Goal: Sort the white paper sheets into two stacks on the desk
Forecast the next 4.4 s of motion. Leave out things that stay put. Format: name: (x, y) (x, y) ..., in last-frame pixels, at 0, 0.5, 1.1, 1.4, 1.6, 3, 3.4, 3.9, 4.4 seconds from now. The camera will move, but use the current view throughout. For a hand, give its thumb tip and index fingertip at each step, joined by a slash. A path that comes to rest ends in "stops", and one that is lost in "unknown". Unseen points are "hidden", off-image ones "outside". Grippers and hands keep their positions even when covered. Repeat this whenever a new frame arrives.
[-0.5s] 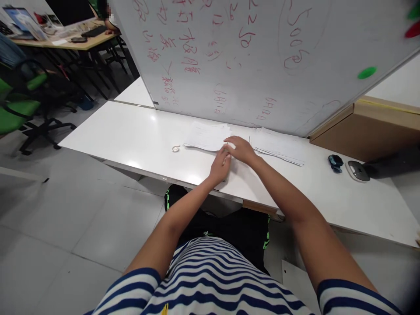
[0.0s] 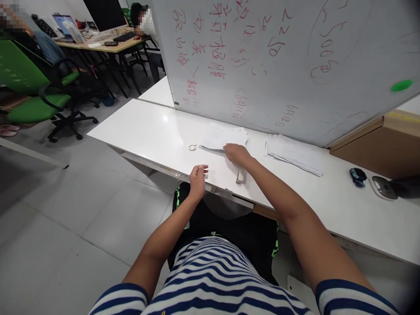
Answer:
white paper sheets with faint print: (222, 137) (215, 158) (199, 162) (199, 168) (196, 170) (213, 169) (209, 173) (203, 171) (205, 171)
left hand: (201, 166)/(207, 168) (208, 152)/(218, 149) (193, 166)/(189, 161) (195, 173)/(190, 167) (193, 173)/(191, 170) (200, 172)/(201, 170) (202, 174)/(200, 170) stops
right hand: (227, 151)/(224, 149) (224, 171)/(213, 163) (227, 151)/(229, 142) (229, 150)/(228, 151) (229, 150)/(228, 151) (211, 186)/(209, 183) (213, 176)/(213, 170) (231, 154)/(229, 155) (232, 149)/(230, 150)

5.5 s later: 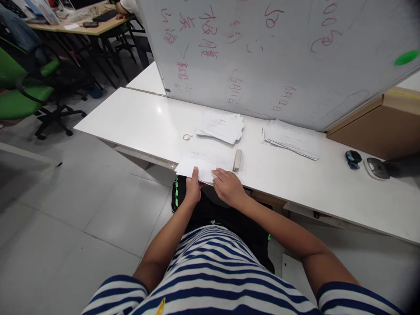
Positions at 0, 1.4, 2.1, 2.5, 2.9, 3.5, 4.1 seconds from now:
white paper sheets with faint print: (202, 167) (202, 173) (275, 164) (289, 168) (281, 167) (281, 173) (278, 174)
left hand: (195, 167)/(201, 165) (197, 174)/(197, 173) (247, 168)/(246, 161) (270, 169)/(271, 165) (264, 166)/(264, 163) (268, 168)/(267, 166) (264, 167)/(262, 166)
right hand: (215, 183)/(213, 183) (221, 184)/(222, 182) (288, 174)/(293, 167) (292, 179)/(299, 176) (287, 177)/(285, 175) (286, 177)/(287, 174) (284, 179)/(282, 176)

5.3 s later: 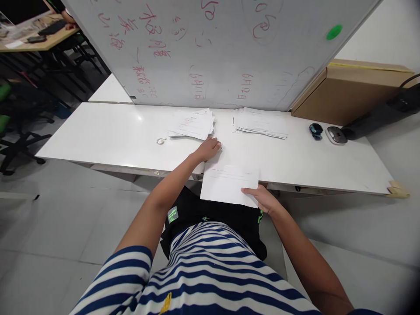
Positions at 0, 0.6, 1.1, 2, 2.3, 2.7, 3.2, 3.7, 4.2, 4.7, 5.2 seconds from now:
white paper sheets with faint print: (230, 185) (235, 180) stops
right hand: (241, 189)/(239, 184) (245, 183)/(244, 179) (247, 187)/(245, 182) (248, 186)/(246, 182) (248, 186)/(245, 181) (247, 186)/(245, 181) (248, 185)/(245, 181) (250, 182)/(246, 179) (250, 183)/(246, 182) (248, 187)/(245, 185) (248, 187)/(246, 183)

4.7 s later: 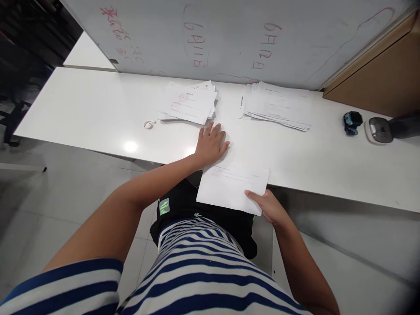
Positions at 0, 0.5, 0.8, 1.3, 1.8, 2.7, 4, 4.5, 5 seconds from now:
white paper sheets with faint print: (233, 187) (234, 186) (234, 185) (230, 188) (265, 197) (297, 128) (280, 107) stops
left hand: (228, 143)/(226, 135) (228, 143)/(228, 135) (227, 142)/(225, 132) (228, 140)/(226, 130) (228, 140)/(225, 133) (225, 150)/(223, 138) (226, 150)/(222, 138) (226, 150)/(223, 138) (218, 138)/(221, 136)
right hand: (246, 192)/(243, 185) (246, 190)/(244, 183) (247, 189)/(244, 183) (243, 195)/(240, 188) (279, 206)/(274, 193) (307, 138)/(309, 136) (278, 113)/(300, 88) unknown

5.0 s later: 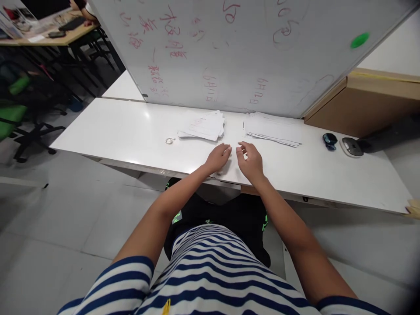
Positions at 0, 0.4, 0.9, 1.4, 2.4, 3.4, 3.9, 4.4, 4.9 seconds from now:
white paper sheets with red stamps: (201, 125) (201, 125) (203, 123) (204, 121) (229, 125) (227, 136) (243, 147) (243, 147) (225, 150)
left hand: (231, 149)/(231, 149) (211, 143)/(211, 131) (208, 135)/(212, 133) (214, 128)/(209, 134) (225, 139)/(212, 146) (250, 176)/(243, 167) outside outside (195, 143)/(197, 141)
right hand: (238, 151)/(237, 145) (244, 151)/(248, 142) (244, 151)/(248, 142) (243, 150)/(248, 142) (237, 123)/(226, 128) (245, 147)/(237, 148) (254, 153)/(250, 147) (256, 154)/(251, 149) (245, 160)/(238, 153)

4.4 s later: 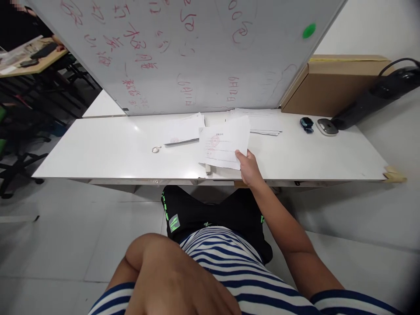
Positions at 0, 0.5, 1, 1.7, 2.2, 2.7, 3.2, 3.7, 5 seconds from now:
white paper sheets with red stamps: (224, 144) (204, 150) (204, 150) (258, 159) (257, 159) (265, 115) (255, 119) stops
left hand: outside (175, 148)/(179, 145) (177, 151)/(179, 151) (241, 163)/(239, 147) (233, 163)/(238, 158) (234, 176)/(238, 165) (232, 174)/(236, 168) (219, 164)/(234, 169) (187, 136)/(185, 139)
right hand: (236, 148)/(233, 144) (225, 156)/(219, 150) (225, 158)/(225, 153) (267, 160)/(271, 156) (258, 167)/(261, 167) (279, 120)/(281, 117) (270, 117)/(282, 108) (232, 141)/(235, 130) (234, 138)/(237, 130)

